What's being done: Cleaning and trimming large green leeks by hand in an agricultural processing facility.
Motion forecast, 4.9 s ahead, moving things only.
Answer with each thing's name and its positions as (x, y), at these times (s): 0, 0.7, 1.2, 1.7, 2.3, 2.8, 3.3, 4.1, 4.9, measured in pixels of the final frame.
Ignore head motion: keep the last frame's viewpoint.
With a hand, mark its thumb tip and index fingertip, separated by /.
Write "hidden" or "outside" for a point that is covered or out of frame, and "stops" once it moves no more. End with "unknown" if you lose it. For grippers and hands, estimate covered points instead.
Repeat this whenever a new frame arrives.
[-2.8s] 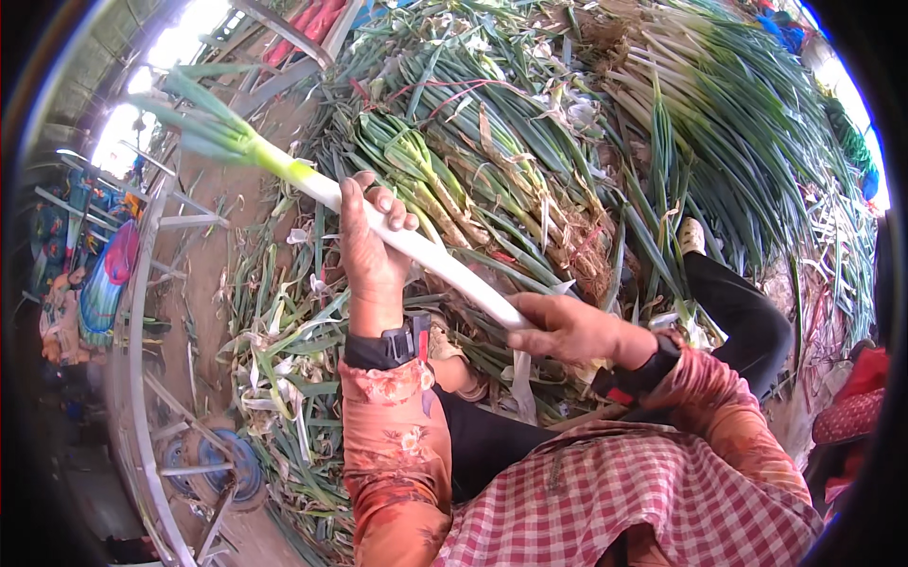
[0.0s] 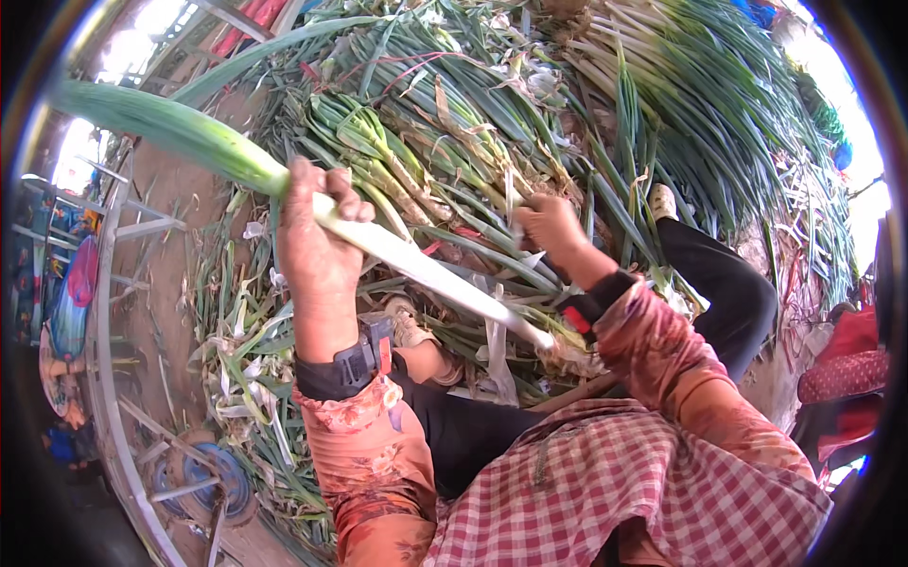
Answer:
long slender leek: (338, 220) (342, 214) (326, 255) (326, 223) (329, 226) (302, 228) (325, 211) (331, 214) (290, 230)
left hand: (290, 168)/(317, 186) (312, 163)/(332, 192) (240, 196)/(274, 220) (276, 166)/(300, 191) (280, 168)/(293, 186) (237, 182)/(250, 204) (281, 161)/(292, 165) (282, 156)/(299, 172) (191, 207)/(212, 213)
right hand: (514, 211)/(515, 221) (427, 262)/(428, 256) (496, 256)/(502, 255) (450, 306)/(450, 266) (442, 301)/(443, 288) (557, 353)/(555, 342) (445, 270)/(443, 236) (444, 280)/(450, 258) (579, 325)/(577, 314)

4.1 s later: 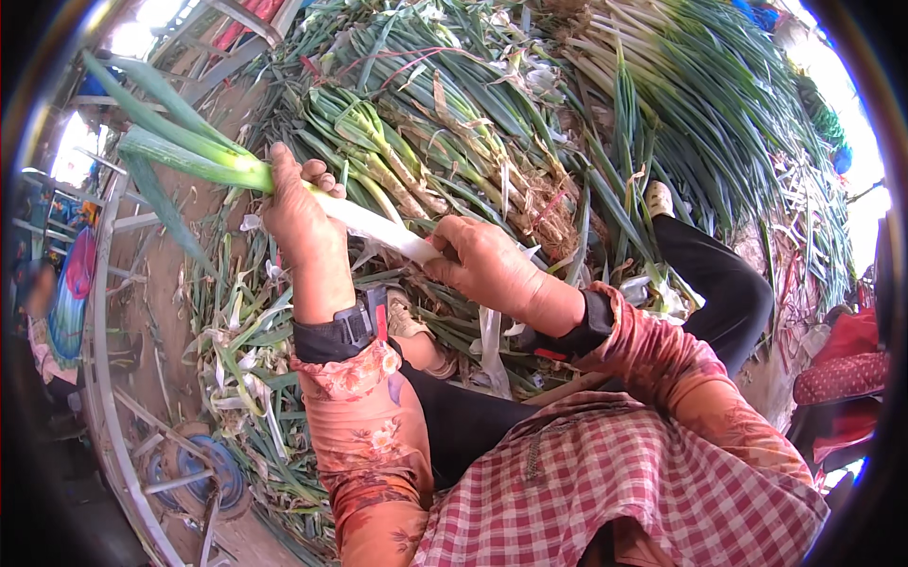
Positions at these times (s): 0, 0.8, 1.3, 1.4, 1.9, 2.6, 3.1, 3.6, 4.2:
long slender leek: (324, 204) (284, 221) (287, 231) (286, 230) (292, 228) (287, 239) (289, 236) (284, 236) (291, 232)
left hand: (277, 147)/(294, 163) (187, 198)/(208, 204) (183, 205)/(203, 214) (185, 200)/(206, 211) (189, 197)/(209, 208) (163, 221)/(185, 227) (173, 207)/(193, 215) (176, 209)/(196, 216) (177, 215)/(194, 218)
right hand: (435, 271)/(442, 250) (572, 319)/(571, 308) (498, 275)/(497, 259) (503, 278)/(497, 267) (510, 275)/(507, 268) (526, 269)/(522, 241) (530, 293)/(515, 285) unknown

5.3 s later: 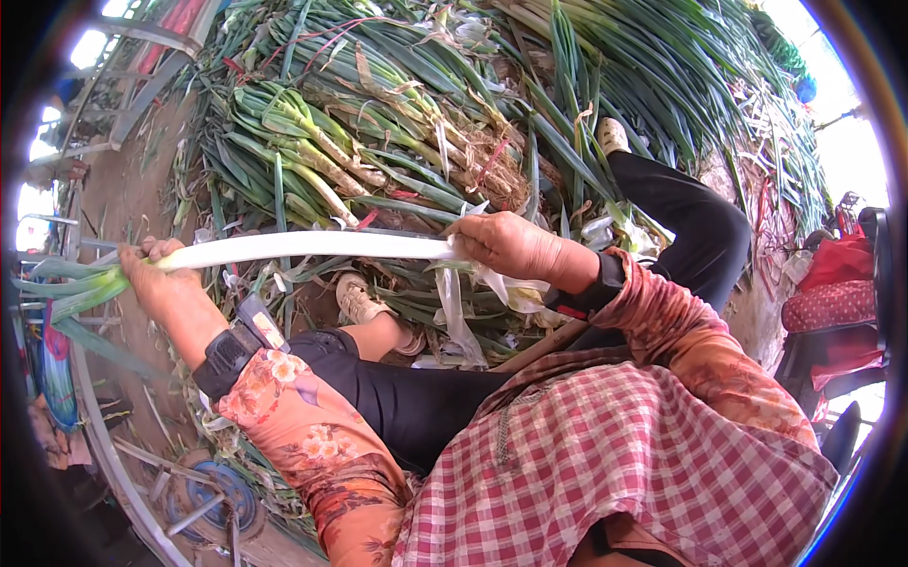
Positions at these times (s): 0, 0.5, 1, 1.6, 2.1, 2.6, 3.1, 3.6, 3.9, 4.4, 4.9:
long slender leek: (220, 251) (211, 252) (209, 260) (381, 147) (631, 108) hidden hidden hidden hidden hidden hidden
thick leek with broad leaves: hidden hidden hidden hidden hidden (479, 94) (471, 99) (466, 95) (483, 110) (377, 137) (420, 145)
left hand: (121, 246)/(136, 251) (105, 267)/(122, 267) (112, 280)/(129, 281) (427, 152)/(421, 150) (466, 182)/(454, 140) (399, 205)/(400, 180) (366, 302)/(359, 284) (394, 298)/(390, 281) (425, 259)/(421, 235) (399, 153)/(403, 171) (500, 265)/(497, 262)
right hand: (466, 248)/(461, 239) (538, 249)/(533, 231) (503, 180)/(501, 184) (417, 280)/(417, 244) (595, 123)/(588, 104) (561, 89)/(560, 95) (503, 145)/(515, 137) (512, 155)/(525, 157) (523, 175)/(535, 167) (479, 240)/(489, 213) (505, 217)/(515, 232)

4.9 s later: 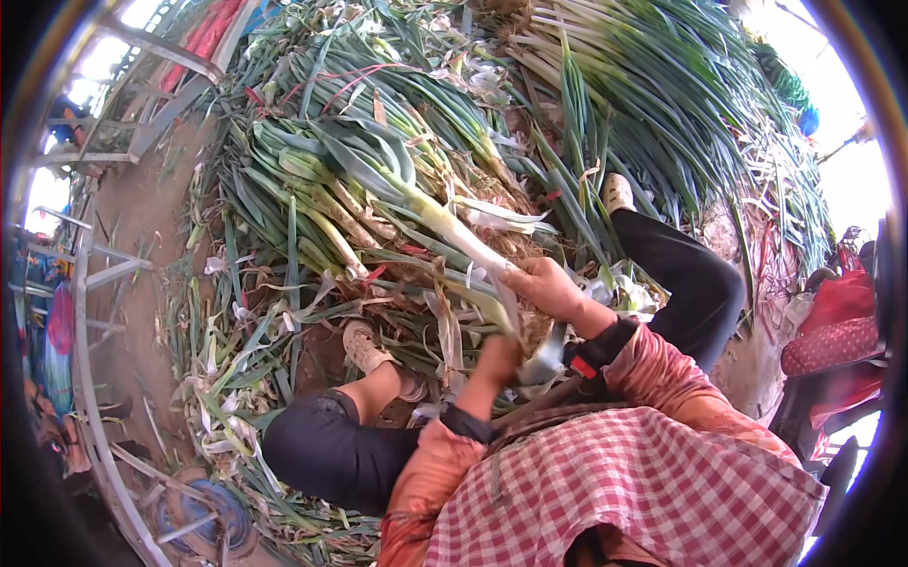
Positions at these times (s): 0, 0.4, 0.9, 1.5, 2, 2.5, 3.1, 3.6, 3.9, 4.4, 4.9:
thick leek with broad leaves: (426, 210) (413, 257) (420, 211) (410, 250) (420, 257) (423, 272) (401, 246) (340, 247) (281, 258) (250, 266) (208, 297)
left hand: (500, 323)/(498, 319) (385, 240)/(406, 260) (486, 347)/(496, 360) (381, 239)/(412, 228) (392, 253)/(398, 249) (416, 269)/(423, 265) (551, 320)/(558, 325) (305, 228)/(346, 220) (236, 213)/(254, 219) (187, 226)/(204, 207) (151, 269)/(165, 258)
right hand: (505, 282)/(514, 295) (530, 357)/(538, 349) (506, 265)/(505, 275) (584, 334)/(554, 353) (541, 351)/(544, 332) (552, 347)/(530, 353) (546, 336)/(516, 331) (493, 367)/(468, 333) (476, 287)/(473, 251) (355, 319)/(358, 362) (520, 345)/(536, 359)

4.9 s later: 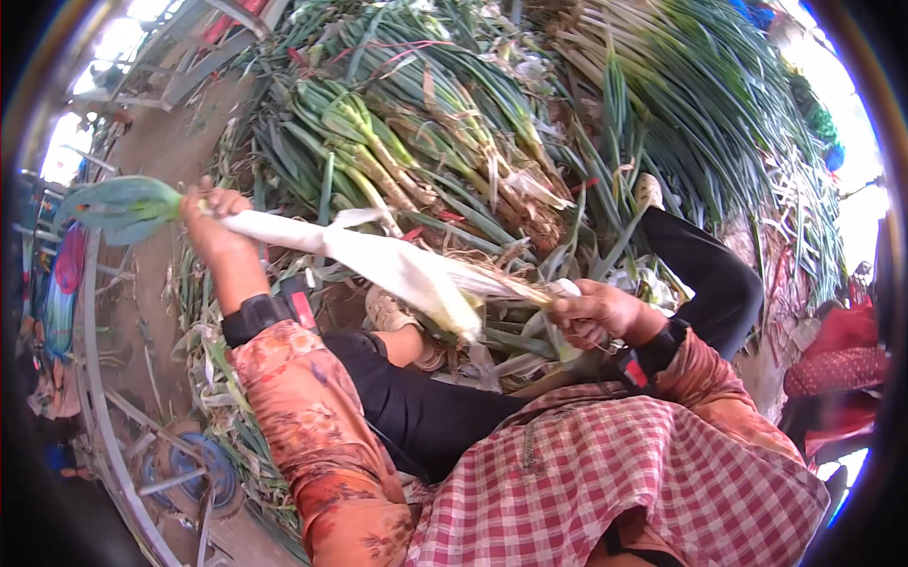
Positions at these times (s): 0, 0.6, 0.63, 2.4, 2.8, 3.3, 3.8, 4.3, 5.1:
thick leek with broad leaves: (248, 223) (249, 232) (253, 232) (283, 209) (285, 214) (282, 218) (288, 213) (253, 212) (263, 218)
pale outer leek sheath: (518, 288) (574, 256) (574, 257) (584, 269) stops
left hand: (189, 190)/(206, 181) (199, 198)/(211, 204) (205, 194)/(215, 202) (259, 160)/(252, 167) (253, 165)/(252, 173) (247, 169)/(246, 175) (252, 162)/(249, 171) (204, 181)/(202, 194) (213, 179)/(214, 192)
right hand: (560, 309)/(573, 326) (625, 263)/(635, 256) (615, 255)/(627, 239) (425, 282)/(417, 249) (403, 289)/(407, 258) (401, 303)/(408, 265) (425, 302)/(418, 291) (520, 362)/(503, 336) (465, 290)/(461, 277)

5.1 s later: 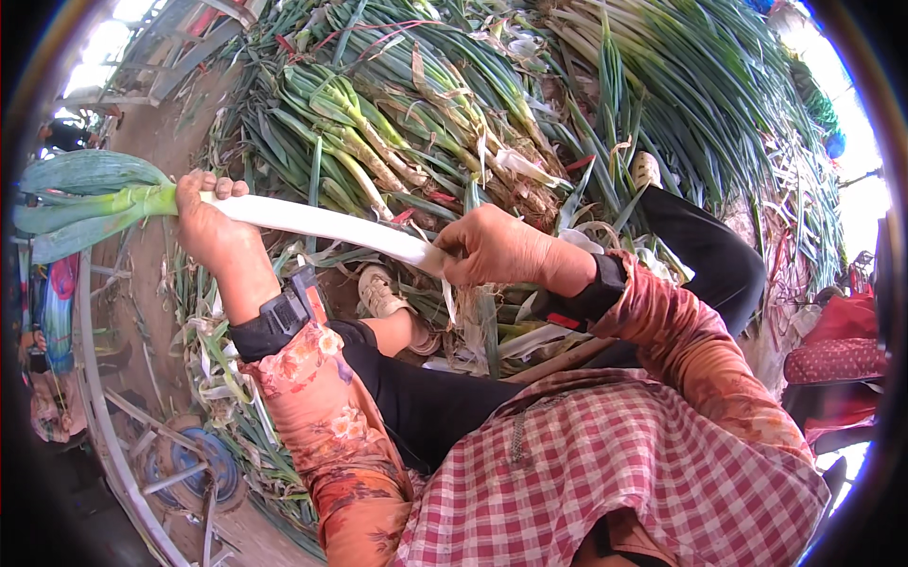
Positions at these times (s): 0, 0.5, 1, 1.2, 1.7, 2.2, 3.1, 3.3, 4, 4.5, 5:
thick leek with broad leaves: (244, 208) (241, 211) (231, 228) (246, 202) (241, 201) (375, 138) (746, 24) hidden hidden hidden hidden
leek with dirty brown stem: (516, 108) (516, 108) (516, 108) (516, 108) (516, 108) (516, 108) (516, 108) (516, 108) (517, 113) (514, 110) (534, 93)
left hand: (193, 173)/(195, 185) (183, 182)/(190, 191) (146, 205)/(156, 160) (187, 166)/(207, 148) (200, 159)/(218, 144) (388, 148)/(372, 135) (464, 167)/(466, 136) (471, 199)/(481, 167) (416, 314)/(418, 287) (445, 303)/(444, 277) (442, 310)/(439, 287)
right hand: (455, 273)/(451, 260) (453, 267)/(447, 264) (435, 276)/(433, 291) (441, 247)/(441, 264) (506, 261)/(504, 240) (469, 163)/(416, 110) (705, 24)/outside (607, 159)/(613, 152) (542, 175)/(553, 178) (548, 179)/(559, 191) (574, 161)/(585, 175)

